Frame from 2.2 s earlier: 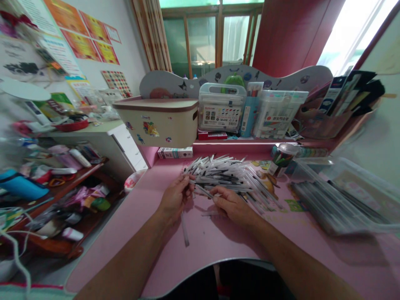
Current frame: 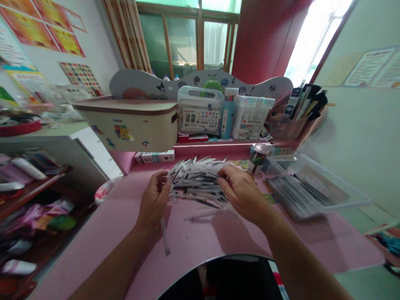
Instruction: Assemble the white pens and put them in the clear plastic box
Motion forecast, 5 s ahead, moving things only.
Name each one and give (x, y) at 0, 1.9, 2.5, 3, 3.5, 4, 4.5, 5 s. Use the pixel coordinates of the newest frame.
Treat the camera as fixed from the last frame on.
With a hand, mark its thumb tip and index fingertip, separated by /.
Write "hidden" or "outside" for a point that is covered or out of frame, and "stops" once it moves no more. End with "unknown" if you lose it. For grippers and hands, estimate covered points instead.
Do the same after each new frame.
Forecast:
white pen: (211, 170) (295, 176) hidden hidden hidden hidden hidden hidden
left hand: (172, 181)/(170, 175) (166, 184)/(168, 177) (173, 189)/(176, 181) (170, 183)/(174, 176) (179, 168)/(178, 165) (182, 177)/(182, 170) (182, 181)/(182, 174) (153, 191)/(155, 190)
right hand: (220, 178)/(217, 180) (301, 189)/(293, 190) (263, 186)/(253, 186) (209, 204)/(207, 206) (214, 198)/(209, 197) (213, 198)/(209, 197) (207, 208)/(203, 206) (205, 217)/(204, 214)

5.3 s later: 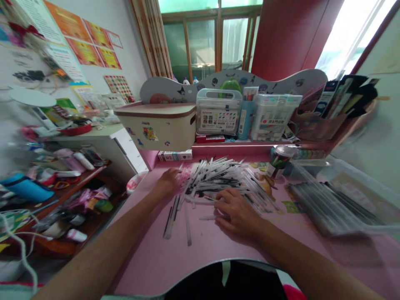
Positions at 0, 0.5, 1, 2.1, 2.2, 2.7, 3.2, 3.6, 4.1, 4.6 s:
thin pen refill: hidden hidden hidden hidden hidden (167, 223) (164, 214) (181, 186) (204, 181) (208, 182)
small black pen cap: hidden hidden (201, 195) (207, 214) (204, 207) (204, 207) (204, 207) (204, 207) hidden hidden
left hand: (176, 178)/(181, 174) (174, 177)/(179, 175) (197, 192)/(201, 191) (202, 196)/(205, 189) (197, 190)/(200, 184) (166, 212)/(164, 216) (169, 206)/(167, 208) (179, 189)/(177, 186) (207, 185)/(204, 181) (207, 184)/(203, 181)
right hand: (219, 218)/(217, 217) (219, 217)/(218, 215) (230, 196)/(225, 188) (230, 196)/(227, 198) (230, 196)/(228, 198) (226, 205)/(222, 205) (227, 200)/(223, 201) (235, 190)/(234, 189) (246, 182)/(248, 180) (244, 182)/(246, 181)

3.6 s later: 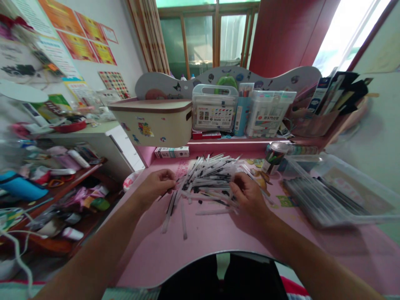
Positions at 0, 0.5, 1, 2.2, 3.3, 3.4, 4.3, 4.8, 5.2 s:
white pen barrel: (234, 177) (229, 178) (226, 178) (219, 186) (204, 195) (204, 195) (216, 191) stops
thin pen refill: (177, 181) (201, 176) (204, 177) (194, 178) (193, 172) hidden hidden hidden hidden
left hand: (175, 184)/(173, 181) (203, 180)/(200, 176) (203, 179)/(199, 176) (215, 182)/(215, 181) (201, 182)/(204, 176) (202, 184)/(206, 180) (210, 193)/(215, 189) (208, 193)/(214, 191) (208, 192)/(213, 192)
right hand: (230, 185)/(230, 184) (241, 177)/(243, 175) (239, 177)/(241, 176) (225, 187)/(227, 186) (208, 208)/(209, 209) (209, 206)/(210, 208) (223, 189)/(218, 188) (223, 189)/(220, 189) (222, 194)/(218, 191)

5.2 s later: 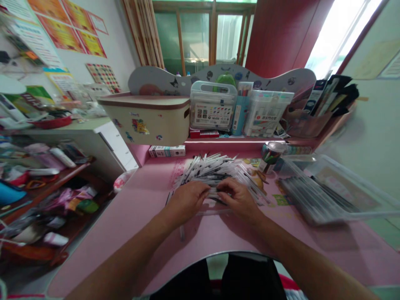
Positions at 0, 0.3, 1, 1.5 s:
right hand: (221, 194)/(216, 191) (220, 189)/(223, 201) (218, 197)/(215, 194) (219, 197)/(216, 197)

